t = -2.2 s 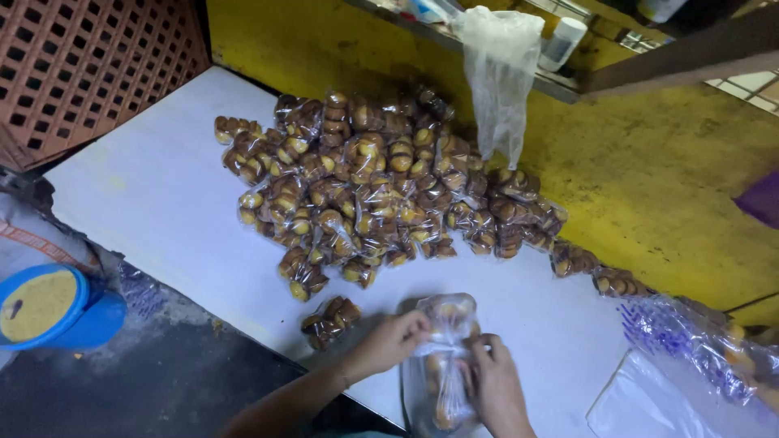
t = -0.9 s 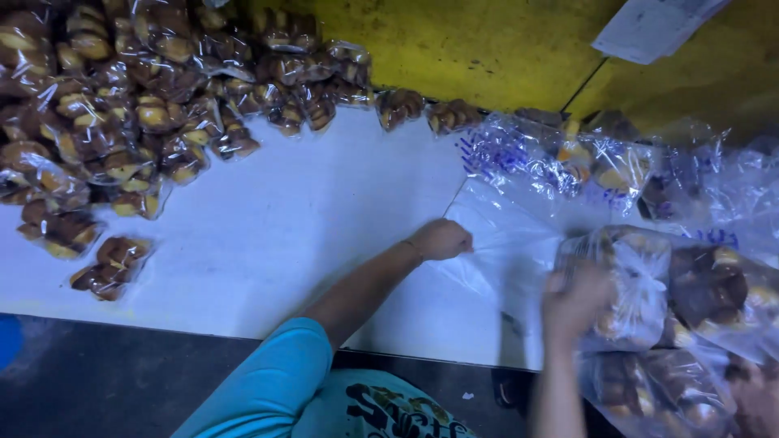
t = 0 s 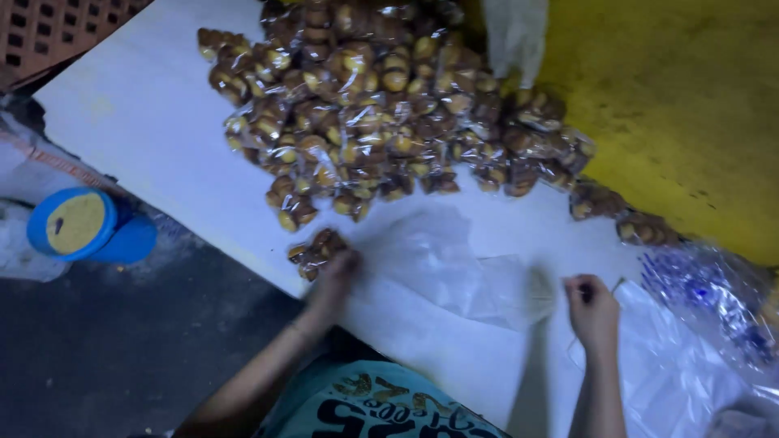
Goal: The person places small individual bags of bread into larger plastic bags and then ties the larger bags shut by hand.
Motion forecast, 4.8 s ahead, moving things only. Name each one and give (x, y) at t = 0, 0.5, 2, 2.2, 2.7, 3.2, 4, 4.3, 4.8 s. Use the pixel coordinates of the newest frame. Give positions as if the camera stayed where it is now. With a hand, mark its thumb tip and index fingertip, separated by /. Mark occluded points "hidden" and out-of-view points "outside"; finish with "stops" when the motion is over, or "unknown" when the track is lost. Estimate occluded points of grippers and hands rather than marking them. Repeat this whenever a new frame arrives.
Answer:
large translucent plastic bag of bread packs: outside (703, 429) hidden hidden hidden hidden hidden hidden hidden
large translucent plastic bag: (438, 268) (442, 273) (404, 283) (406, 282) (465, 251) (472, 260) (424, 266) (408, 264) (457, 318)
left hand: (346, 249)/(351, 251) (397, 251)/(401, 247) (397, 227)/(397, 223) (434, 247)/(428, 255) (428, 188)/(461, 199) (443, 282)/(461, 269) (437, 319)/(432, 320) (354, 231)/(366, 208) (428, 312)/(449, 297)
right hand: (569, 285)/(572, 282) (434, 265)/(440, 262) (409, 218)/(406, 209) (466, 224)/(457, 240) (576, 237)/(600, 233) (553, 312)/(551, 291) (447, 223)/(444, 204) (476, 291)/(469, 259) (504, 325)/(517, 314)

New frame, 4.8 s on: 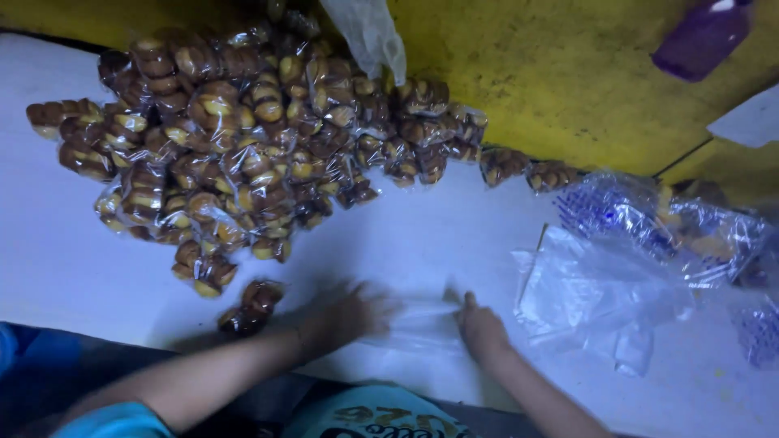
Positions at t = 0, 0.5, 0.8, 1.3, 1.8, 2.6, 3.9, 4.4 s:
large translucent plastic bag: (416, 324) (402, 324) (405, 323) (407, 328) (382, 307) (381, 338) (379, 346) (407, 310)
small clear bag of bread: (422, 96) (422, 96) (432, 74) (475, 150) (402, 273) hidden hidden hidden
small clear bag of bread: (430, 163) (430, 163) (430, 163) (430, 163) (430, 163) (448, 203) hidden hidden
small clear bag of bread: (463, 148) (463, 148) (463, 148) (463, 148) (463, 148) (482, 178) hidden hidden
left hand: (386, 331)/(401, 308) (358, 311)/(356, 317) (352, 306)/(354, 317) (358, 307)/(354, 279) (358, 259)/(358, 257) (376, 325)/(380, 326) (417, 316)/(421, 321) (399, 264)/(422, 260)
right hand: (462, 312)/(470, 296) (440, 153)/(435, 123) (433, 88)/(439, 66) (468, 160)/(487, 124) (392, 279)/(411, 238) (447, 195)/(473, 180) (360, 319)/(362, 295) (454, 225)/(482, 212)

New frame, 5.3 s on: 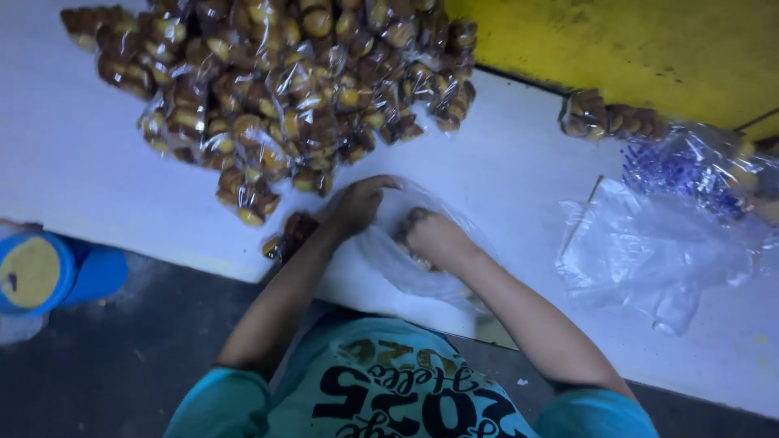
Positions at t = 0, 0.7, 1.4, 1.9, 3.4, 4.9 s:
large translucent plastic bag: (420, 243) (429, 269) (437, 252) (429, 228) (410, 261) (429, 266)
small clear bag of bread: (584, 114) (584, 114) (564, 128) (514, 164) (401, 264) hidden
small clear bag of bread: (634, 122) (645, 110) (595, 112) (534, 135) hidden hidden
small clear bag of bread: (452, 107) (452, 107) (452, 107) (452, 107) (474, 180) (548, 286)
left hand: (383, 192)/(399, 181) (380, 231)/(385, 221) (383, 216)/(400, 201) (421, 158)/(428, 153) (372, 202)/(371, 150) (538, 269)/(568, 191)
right hand: (412, 242)/(412, 243) (644, 79)/(644, 96) (571, 139)/(601, 102) (535, 153)/(528, 158) (482, 182)/(461, 142) (524, 298)/(525, 283)

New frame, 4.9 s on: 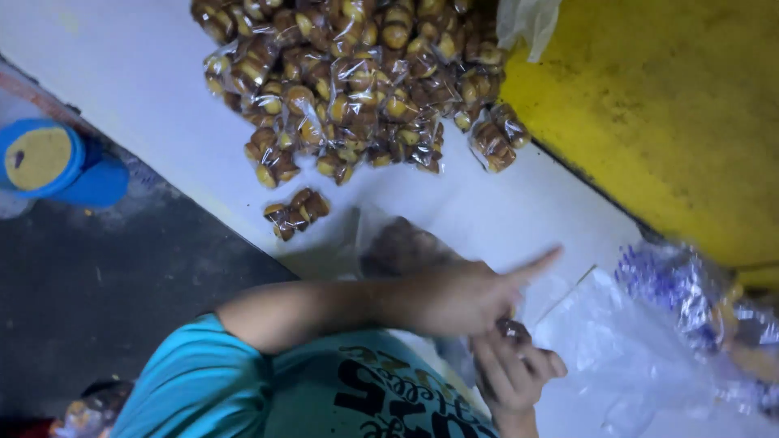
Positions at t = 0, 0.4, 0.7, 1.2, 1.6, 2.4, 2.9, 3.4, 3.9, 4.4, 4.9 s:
large translucent plastic bag: (408, 268) (410, 289) (412, 287) (462, 293) (438, 293) (428, 290) (428, 277) (413, 313) (408, 307) (408, 280) (414, 293)
small clear bag of bread: (509, 338) (407, 250) (429, 268) hidden hidden hidden hidden hidden hidden hidden hidden
left hand: (504, 304)/(552, 241) (420, 192)/(438, 163) (442, 185)/(459, 155) (422, 339)/(433, 320) (404, 274)/(404, 273) (415, 260)/(391, 233) (427, 259)/(446, 261) (461, 271)/(467, 269) (444, 282)/(444, 271) (414, 237)/(424, 246) (436, 278)/(420, 290)
right hand: (483, 342)/(488, 328) (400, 226)/(395, 221) (421, 236)/(417, 238) (452, 352)/(492, 342) (510, 294)/(477, 275) (492, 279)/(491, 289) (494, 262)/(476, 257) (438, 271)/(473, 237) (446, 244)/(441, 249) (432, 318)/(424, 319) (464, 288)/(448, 296)

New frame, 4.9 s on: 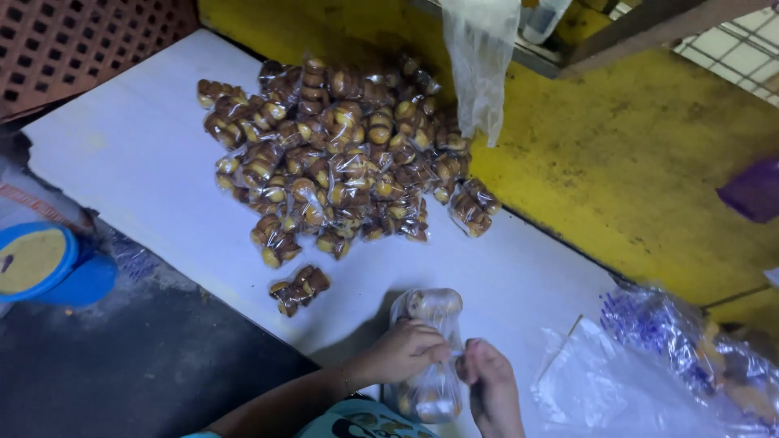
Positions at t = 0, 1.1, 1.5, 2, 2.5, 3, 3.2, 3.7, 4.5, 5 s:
large translucent plastic bag: (426, 355) (419, 364) (414, 349) outside outside outside outside outside hidden hidden
large translucent plastic bag: hidden hidden hidden (653, 388) (604, 393) (443, 374) (451, 361) (519, 384) (508, 308) (436, 309)
left hand: (445, 339)/(431, 352) (440, 350)/(445, 349) (384, 353)/(380, 356) (514, 405)/(525, 390) (515, 362)/(513, 347) (343, 362)/(329, 339) (435, 329)/(439, 312) (566, 350)/(569, 349) (456, 341)/(454, 324) (391, 358)/(406, 333)
right hand: (471, 345)/(458, 355) (457, 343)/(453, 340) (425, 351)/(435, 334) outside (642, 428)/(670, 422) (498, 340)/(510, 323) (502, 343)/(509, 345) (563, 362)/(568, 363) (522, 360)/(552, 335) (473, 297)/(467, 269)

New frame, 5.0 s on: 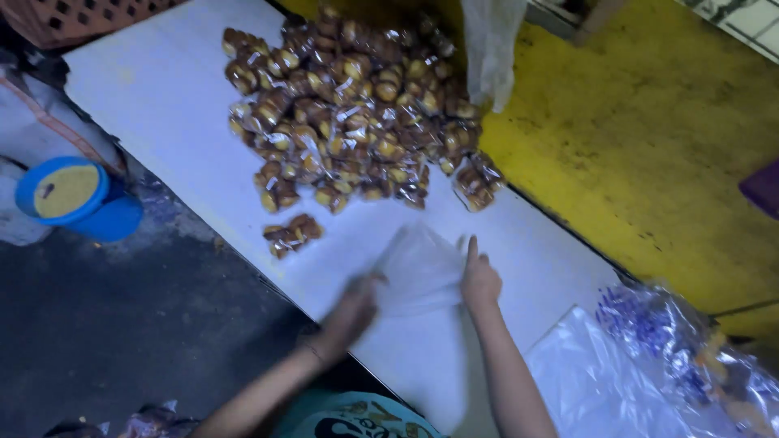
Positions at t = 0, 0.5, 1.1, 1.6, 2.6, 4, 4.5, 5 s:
large translucent plastic bag: (420, 270) (363, 265) (399, 285) (389, 299) (372, 316) hidden hidden (38, 100)
pair of small clear bags of bread: (477, 181) (477, 181) (479, 178) (471, 180) (462, 318) hidden hidden (128, 193)
small clear bag of bread: (292, 235) (292, 235) (292, 235) (292, 235) (292, 235) hidden hidden (323, 224)
left hand: (372, 314)/(389, 292) (345, 236)/(356, 234) (360, 276)/(380, 253) (359, 271)/(366, 260) (379, 260)/(382, 262) unknown
right hand: (464, 270)/(462, 242) (420, 313)/(412, 296) (485, 155)/(493, 150) (466, 179)/(487, 163) (462, 304)/(465, 295) (467, 417)/(476, 404) (421, 359)/(426, 342) (290, 240)/(288, 225)

